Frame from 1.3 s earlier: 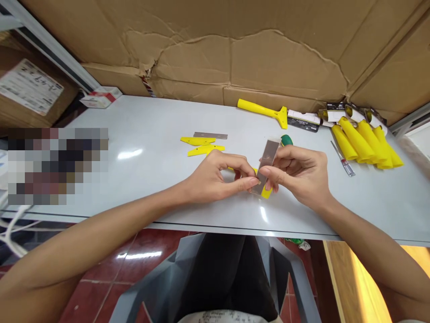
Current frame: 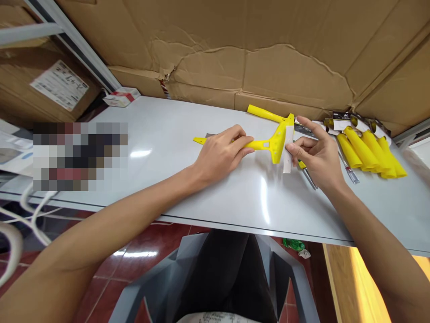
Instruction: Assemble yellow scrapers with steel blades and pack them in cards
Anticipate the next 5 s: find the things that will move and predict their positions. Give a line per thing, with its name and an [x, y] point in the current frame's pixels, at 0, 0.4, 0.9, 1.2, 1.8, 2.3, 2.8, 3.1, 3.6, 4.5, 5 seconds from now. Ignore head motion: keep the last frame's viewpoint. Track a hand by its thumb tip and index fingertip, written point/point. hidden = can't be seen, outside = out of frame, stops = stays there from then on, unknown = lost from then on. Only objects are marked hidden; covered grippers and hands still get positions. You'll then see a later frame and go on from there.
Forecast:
yellow scraper handle: [250, 144] [250, 145] [250, 145] [251, 145] [251, 147] [252, 152] [251, 159] [251, 158] [251, 159] [244, 157] [231, 158]
steel scraper blade: [288, 149] [283, 154] [283, 152] [287, 153] [286, 154] [278, 162] [276, 171] [275, 171] [278, 170] [274, 173] [266, 178]
left hand: [253, 149]/[251, 143] [254, 149]/[251, 144] [254, 150]/[251, 144] [254, 150]/[250, 145] [256, 153]/[252, 146] [257, 156]/[253, 150] [255, 162]/[251, 156] [254, 162]/[249, 157] [254, 163]/[250, 157] [250, 160]/[253, 157] [267, 178]/[266, 161]
right hand: [285, 148]/[295, 120] [280, 157]/[291, 133] [283, 152]/[287, 133] [286, 148]/[291, 127] [289, 144]/[293, 143] [285, 148]/[291, 149] [279, 157]/[287, 159] [276, 159]/[286, 159] [277, 159]/[288, 157] [278, 160]/[282, 156] [269, 165]/[271, 160]

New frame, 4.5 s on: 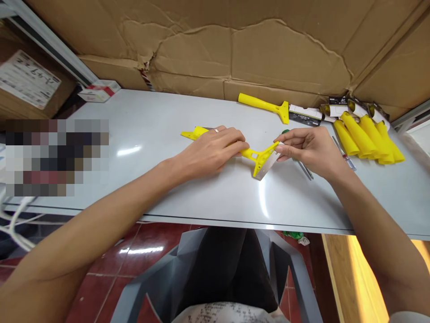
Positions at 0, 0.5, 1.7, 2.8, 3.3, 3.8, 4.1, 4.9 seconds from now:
yellow scraper handle: [235, 148] [220, 150] [173, 127] [210, 151] [211, 152] [215, 152] stops
steel scraper blade: [267, 164] [259, 169] [214, 113] [247, 146] [247, 145] [257, 149] stops
yellow clamp plate: hidden hidden [213, 154] [252, 153] stops
left hand: [241, 151]/[245, 148] [260, 170]/[258, 151] [222, 119]/[206, 106] [246, 153]/[246, 141] [242, 151]/[249, 139] [253, 157]/[252, 142] stops
right hand: [270, 149]/[275, 145] [261, 155]/[263, 150] [226, 156]/[218, 154] [249, 158]/[254, 155] [250, 156]/[254, 154] [246, 157]/[260, 154] [249, 153]/[258, 152] [257, 148]/[256, 152]

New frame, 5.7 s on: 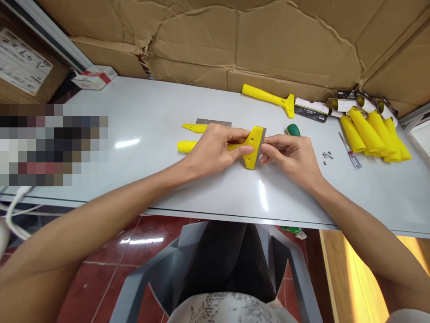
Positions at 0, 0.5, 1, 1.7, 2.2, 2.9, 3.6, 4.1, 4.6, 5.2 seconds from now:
yellow scraper handle: [220, 147] [220, 147] [223, 153] [223, 153] [232, 149] [233, 150] [233, 149] [233, 146] [234, 148] [225, 157]
steel scraper blade: [260, 148] [259, 145] [264, 155] [263, 153] [259, 148] [259, 149] [260, 148] [259, 145] [259, 148] [266, 158]
yellow clamp plate: [253, 147] [253, 145] [257, 154] [255, 152] [251, 148] [252, 149] [252, 148] [251, 144] [252, 148] [258, 157]
small metal nut: hidden hidden hidden hidden hidden hidden hidden hidden [327, 153] [286, 139]
left hand: [255, 149]/[257, 148] [255, 145]/[258, 148] [257, 154]/[264, 151] [259, 152]/[262, 151] [256, 147]/[258, 146] [256, 149]/[255, 149] [260, 151]/[255, 147] [255, 147]/[254, 141] [255, 151]/[256, 142] [260, 161]/[256, 145]
right hand: [258, 150]/[256, 149] [259, 149]/[261, 145] [267, 139]/[266, 134] [262, 146]/[261, 121] [249, 177]/[264, 101] [251, 176]/[259, 104] [251, 174]/[260, 104] [274, 156]/[303, 70] [338, 151]/[332, 150] [287, 141]/[289, 138]

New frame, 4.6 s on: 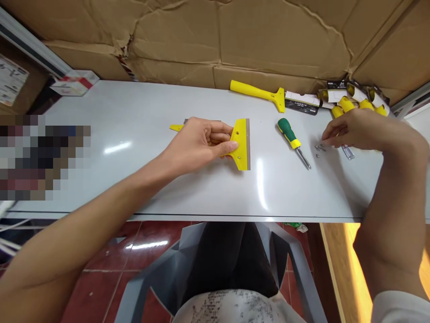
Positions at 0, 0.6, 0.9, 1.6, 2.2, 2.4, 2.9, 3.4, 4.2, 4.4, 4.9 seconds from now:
yellow scraper handle: [222, 146] [213, 156] [217, 160] [205, 135] [215, 145] [221, 151] [220, 158] [219, 157] [209, 153] [209, 151] [205, 158]
steel scraper blade: [248, 144] [255, 154] [259, 162] [238, 125] [245, 140] [253, 151] [261, 160] [260, 159] [251, 153] [249, 148] [249, 156]
yellow clamp plate: [240, 144] [247, 154] [252, 161] [231, 125] [237, 140] [244, 150] [254, 159] [253, 158] [243, 152] [242, 148] [242, 156]
small metal nut: [320, 144] [274, 133] [261, 145] [232, 169] hidden hidden hidden hidden hidden hidden hidden
small metal screw: hidden hidden hidden hidden hidden hidden hidden hidden hidden [320, 148] [285, 120]
left hand: [243, 148]/[245, 138] [248, 157]/[244, 141] [252, 164]/[244, 146] [240, 130]/[218, 114] [239, 140]/[223, 125] [248, 154]/[231, 133] [250, 161]/[239, 147] [249, 161]/[239, 147] [245, 154]/[245, 145] [245, 152]/[241, 145] [246, 157]/[244, 149]
right hand: [331, 142]/[325, 141] [275, 135]/[278, 132] [252, 152]/[253, 146] [238, 178]/[235, 169] [258, 149]/[250, 145] [252, 151]/[247, 148] [252, 148]/[254, 146] [252, 149]/[256, 151] [329, 137]/[329, 135] [323, 149]/[327, 147] [290, 120]/[287, 119]

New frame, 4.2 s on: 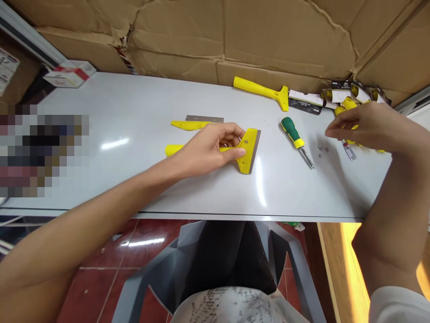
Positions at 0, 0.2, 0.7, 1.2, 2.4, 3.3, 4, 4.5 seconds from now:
yellow scraper handle: [212, 151] [212, 149] [208, 156] [207, 162] [209, 162] stops
steel scraper blade: [255, 152] [254, 147] [252, 156] [255, 167] stops
yellow clamp plate: [247, 151] [246, 146] [245, 155] [247, 163] [246, 160] [247, 163] stops
small metal screw: hidden [321, 148] [291, 119] [248, 149] [243, 153] [246, 152] stops
left hand: [249, 153]/[249, 144] [249, 151]/[245, 144] [250, 156]/[248, 148] [249, 162]/[249, 157] [247, 159]/[248, 154] [249, 160]/[250, 157] stops
right hand: [332, 137]/[332, 136] [325, 150]/[329, 148] [297, 120]/[294, 118] [255, 150]/[248, 154] [255, 153]/[243, 155] [252, 153]/[247, 152] [253, 154]/[251, 144] [253, 154]/[250, 150]

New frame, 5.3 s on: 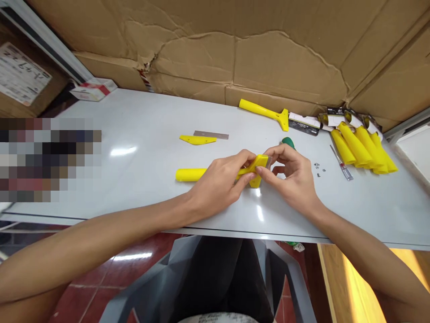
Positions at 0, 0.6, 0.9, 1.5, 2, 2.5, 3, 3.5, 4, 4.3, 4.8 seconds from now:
yellow scraper handle: [220, 174] [221, 172] [220, 171] [225, 157] [230, 149] stops
steel scraper blade: [265, 170] [265, 169] [262, 174] [268, 179] [269, 173] [269, 173] [269, 173] [270, 174] stops
yellow clamp plate: [258, 170] [257, 170] [255, 172] [264, 178] [265, 172] [265, 172] [265, 172] [266, 173] stops
green and yellow screwdriver: [296, 157] [296, 157] [296, 157] [299, 149] [294, 143] [292, 144] [300, 153] [298, 143] [294, 143] [293, 145] [297, 149]
left hand: [253, 173]/[256, 168] [257, 168]/[250, 171] [252, 168]/[246, 171] [258, 181]/[249, 182] [261, 180]/[252, 175] [260, 179]/[252, 174] [262, 180]/[253, 174] stops
right hand: [257, 170]/[263, 163] [257, 170]/[258, 162] [267, 165]/[254, 152] [292, 142]/[293, 116] [290, 139]/[312, 109] [289, 141]/[314, 110] [282, 162]/[323, 113] [306, 143]/[321, 95] [304, 146]/[330, 112] [314, 136]/[322, 113] [314, 140]/[330, 123]

